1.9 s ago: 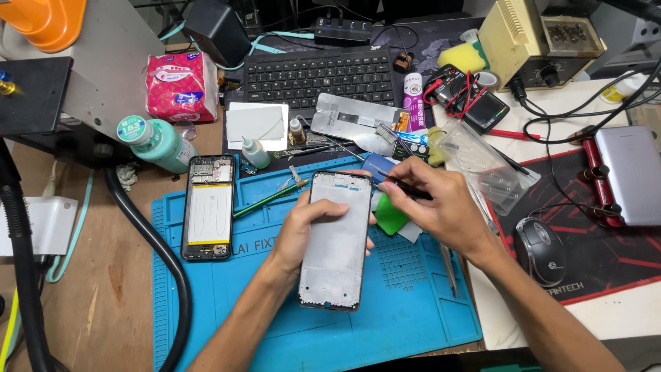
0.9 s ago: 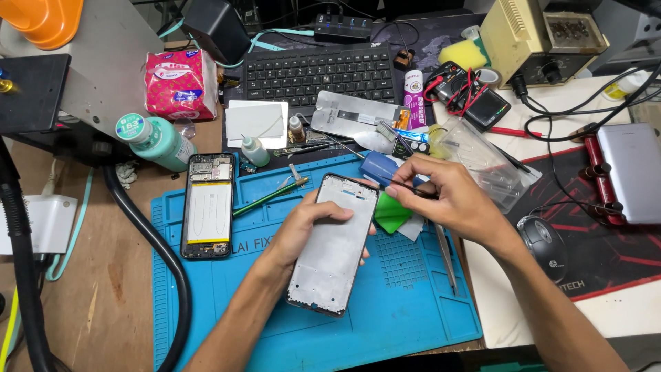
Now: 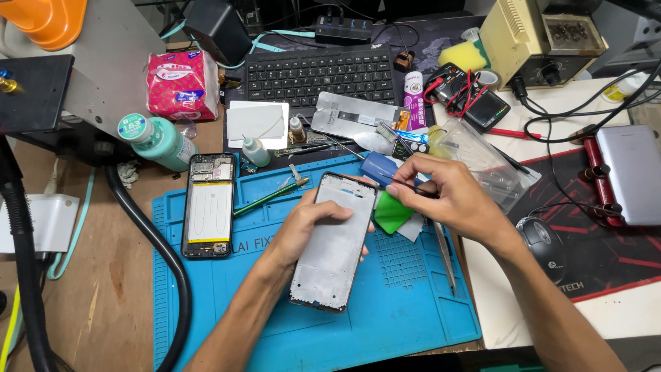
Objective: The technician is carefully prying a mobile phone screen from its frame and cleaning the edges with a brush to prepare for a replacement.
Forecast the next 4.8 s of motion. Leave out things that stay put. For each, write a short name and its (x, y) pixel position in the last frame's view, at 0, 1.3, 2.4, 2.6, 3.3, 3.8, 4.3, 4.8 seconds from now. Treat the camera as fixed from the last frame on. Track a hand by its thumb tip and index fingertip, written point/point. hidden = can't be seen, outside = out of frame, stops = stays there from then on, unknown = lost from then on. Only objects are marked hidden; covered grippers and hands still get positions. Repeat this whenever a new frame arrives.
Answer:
phone frame with silver backing plate: (334, 242) (335, 244) (334, 243) (335, 242) (334, 237) (342, 239) (349, 245) (347, 247)
black curved tweezers: (414, 190) (408, 189) (410, 187) (434, 167) hidden hidden (418, 199) (418, 199)
blue electric glue remover tool: (387, 172) (387, 172) (387, 172) (387, 172) (391, 179) (419, 160) (434, 163) (432, 171)
left hand: (359, 210)/(353, 189) (365, 214)/(356, 193) (366, 213)/(357, 191) (359, 209)/(355, 191) (369, 206)/(359, 187) (379, 210)/(366, 190) (375, 217)/(367, 197) (366, 215)/(362, 199)
right hand: (393, 188)/(394, 187) (388, 188)/(388, 187) (389, 185)/(388, 180) (414, 159)/(410, 155) (383, 198)/(397, 177) (403, 172)/(426, 163) (423, 172)/(443, 160) (410, 171)/(445, 158)

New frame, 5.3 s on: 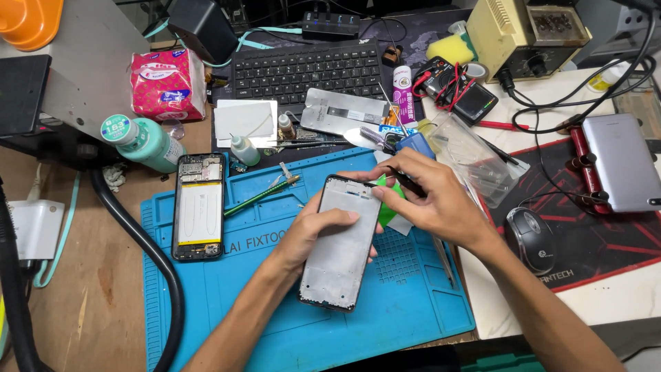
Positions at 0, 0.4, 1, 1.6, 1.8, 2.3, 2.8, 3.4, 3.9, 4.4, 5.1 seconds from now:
phone frame with silver backing plate: (341, 243) (346, 248) (345, 251) (342, 236) (325, 166) (285, 185) (280, 200) (286, 206) (277, 194) (284, 212) (297, 204)
black curved tweezers: (407, 183) (402, 184) (404, 177) (407, 172) (419, 161) (397, 166) (382, 179) (383, 188) (382, 189) (381, 195) (382, 185)
left hand: (363, 216)/(374, 180) (370, 224)/(384, 181) (366, 226)/(380, 199) (347, 189)/(378, 176) (362, 209)/(367, 176) (339, 181)/(342, 150) (322, 179)/(322, 148) (336, 179)/(355, 170) (329, 191)/(350, 187) (333, 190)/(352, 194) (349, 192)/(368, 205)
right hand: (373, 189)/(371, 176) (370, 191)/(373, 187) (377, 175)/(373, 188) (379, 177)/(372, 176) (397, 169)/(387, 158) (382, 168)/(370, 171) (372, 180)/(368, 178) (370, 186)/(370, 182) (368, 184)/(368, 184) (367, 188)/(364, 188) (369, 181)/(367, 180)

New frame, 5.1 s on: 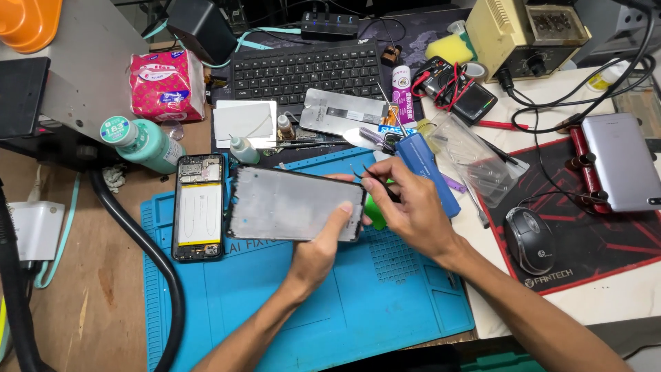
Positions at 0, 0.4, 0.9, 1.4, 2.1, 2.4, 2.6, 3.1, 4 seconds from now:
phone frame with silver backing plate: (296, 205) (277, 203) (279, 214) (280, 215) (277, 189) (271, 190) (272, 191) (278, 187) (292, 183)
left hand: (349, 192)/(368, 204) (329, 191)/(355, 204) (334, 191)/(355, 199) (331, 186)/(350, 191) (332, 191)/(349, 195) (329, 185)/(352, 177) (329, 184)/(355, 184) (336, 191)/(350, 203) (333, 181)/(356, 203)

